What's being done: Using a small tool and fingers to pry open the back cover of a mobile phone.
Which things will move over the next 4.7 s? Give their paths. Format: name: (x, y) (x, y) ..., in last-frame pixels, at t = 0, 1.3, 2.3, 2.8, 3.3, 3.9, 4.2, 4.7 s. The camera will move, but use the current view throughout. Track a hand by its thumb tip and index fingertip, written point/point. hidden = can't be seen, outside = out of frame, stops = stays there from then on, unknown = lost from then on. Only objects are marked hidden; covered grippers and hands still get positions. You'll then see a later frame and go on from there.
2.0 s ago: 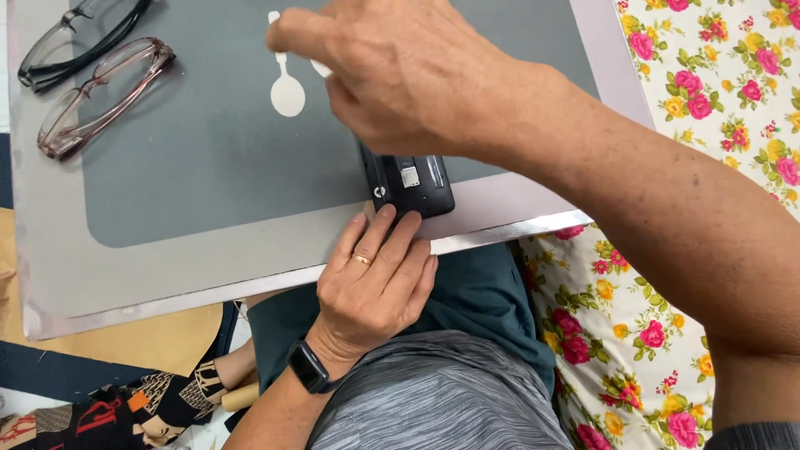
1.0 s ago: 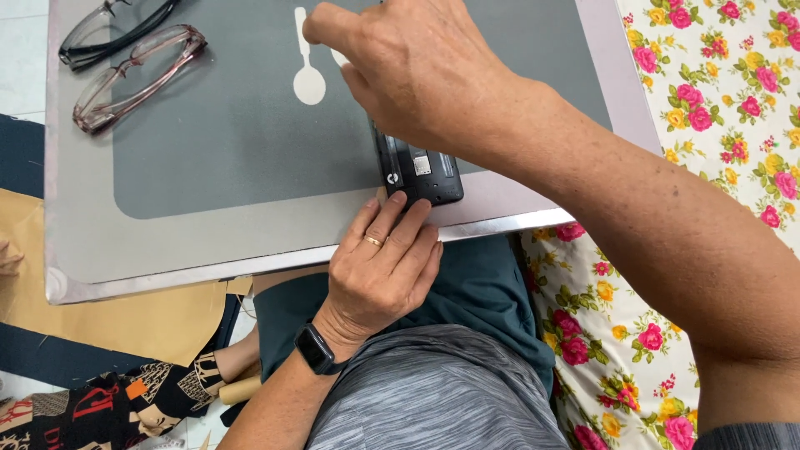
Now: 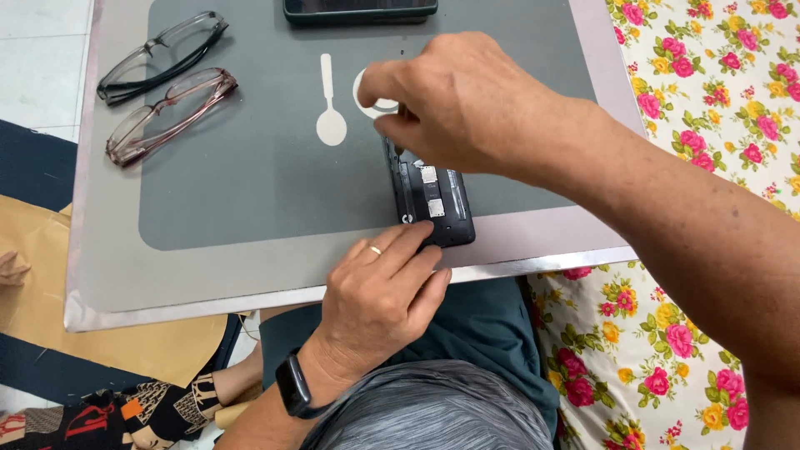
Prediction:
small gold precision screwdriver: (401, 131) (410, 129) (456, 91) (481, 69) (504, 67) (484, 50) (480, 53) (476, 57)
left hand: (441, 260)/(434, 256) (448, 263)/(438, 254) (448, 264)/(438, 254) (462, 306)/(470, 318) (474, 274)/(482, 290) (425, 238)/(412, 193) (422, 239)/(414, 206) (420, 239)/(413, 209)
right hand: (394, 110)/(379, 102) (394, 129)/(359, 96) (413, 128)/(353, 102) (470, 68)/(485, 75) (502, 53)/(515, 18) (479, 39)/(490, 3) (477, 39)/(488, 5) (474, 44)/(484, 8)

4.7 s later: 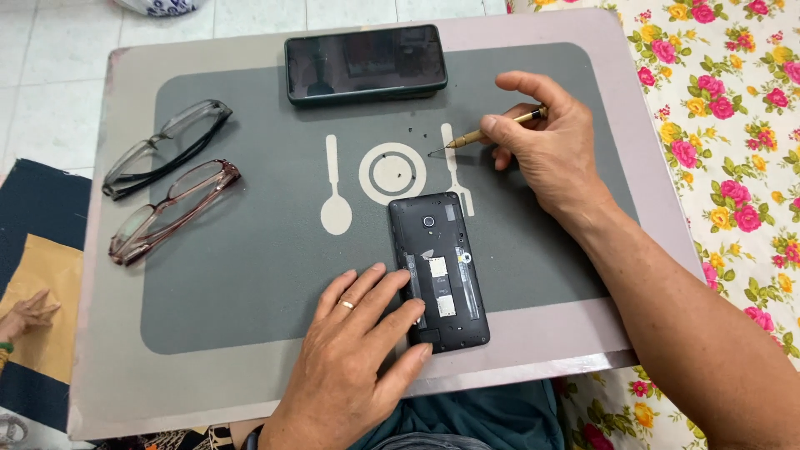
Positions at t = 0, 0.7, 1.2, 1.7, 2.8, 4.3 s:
small gold precision screwdriver: (488, 132) (523, 161) (537, 193) (545, 230) (553, 290) (549, 288)
left hand: (425, 342)/(418, 309) (457, 379)/(441, 298) (467, 383)/(426, 270) (467, 388)/(416, 264) (447, 369)/(426, 288) (443, 367)/(426, 290)
right hand: (485, 121)/(495, 83) (526, 157)/(541, 118) (546, 191)/(569, 150) (553, 229)/(575, 182) (551, 286)/(567, 240) (544, 284)/(557, 244)

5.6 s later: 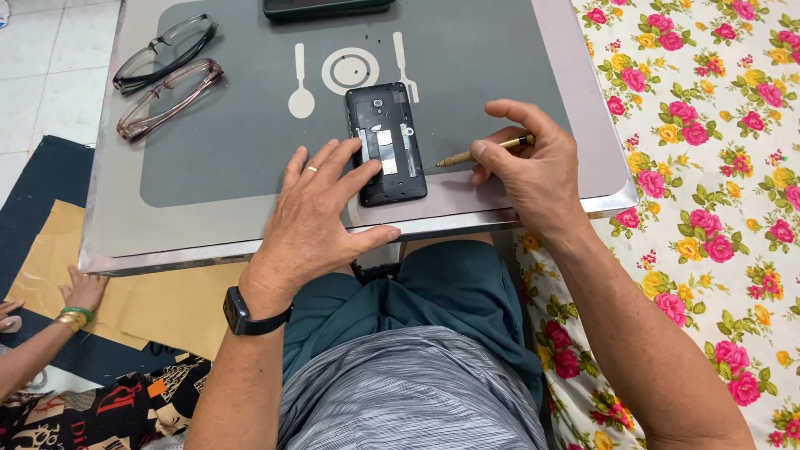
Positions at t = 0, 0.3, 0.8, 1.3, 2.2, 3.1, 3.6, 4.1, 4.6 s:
small gold precision screwdriver: (479, 153) (476, 151) (476, 151) (417, 130) (399, 111) (409, 116) (419, 118) (417, 117) (407, 119)
right hand: (473, 145)/(483, 108) (473, 142)/(482, 108) (471, 143)/(479, 109) (434, 127)/(387, 99) (412, 132)/(376, 98) (405, 128)/(378, 97) (411, 124)/(388, 95) (421, 130)/(386, 95) (412, 132)/(382, 103)

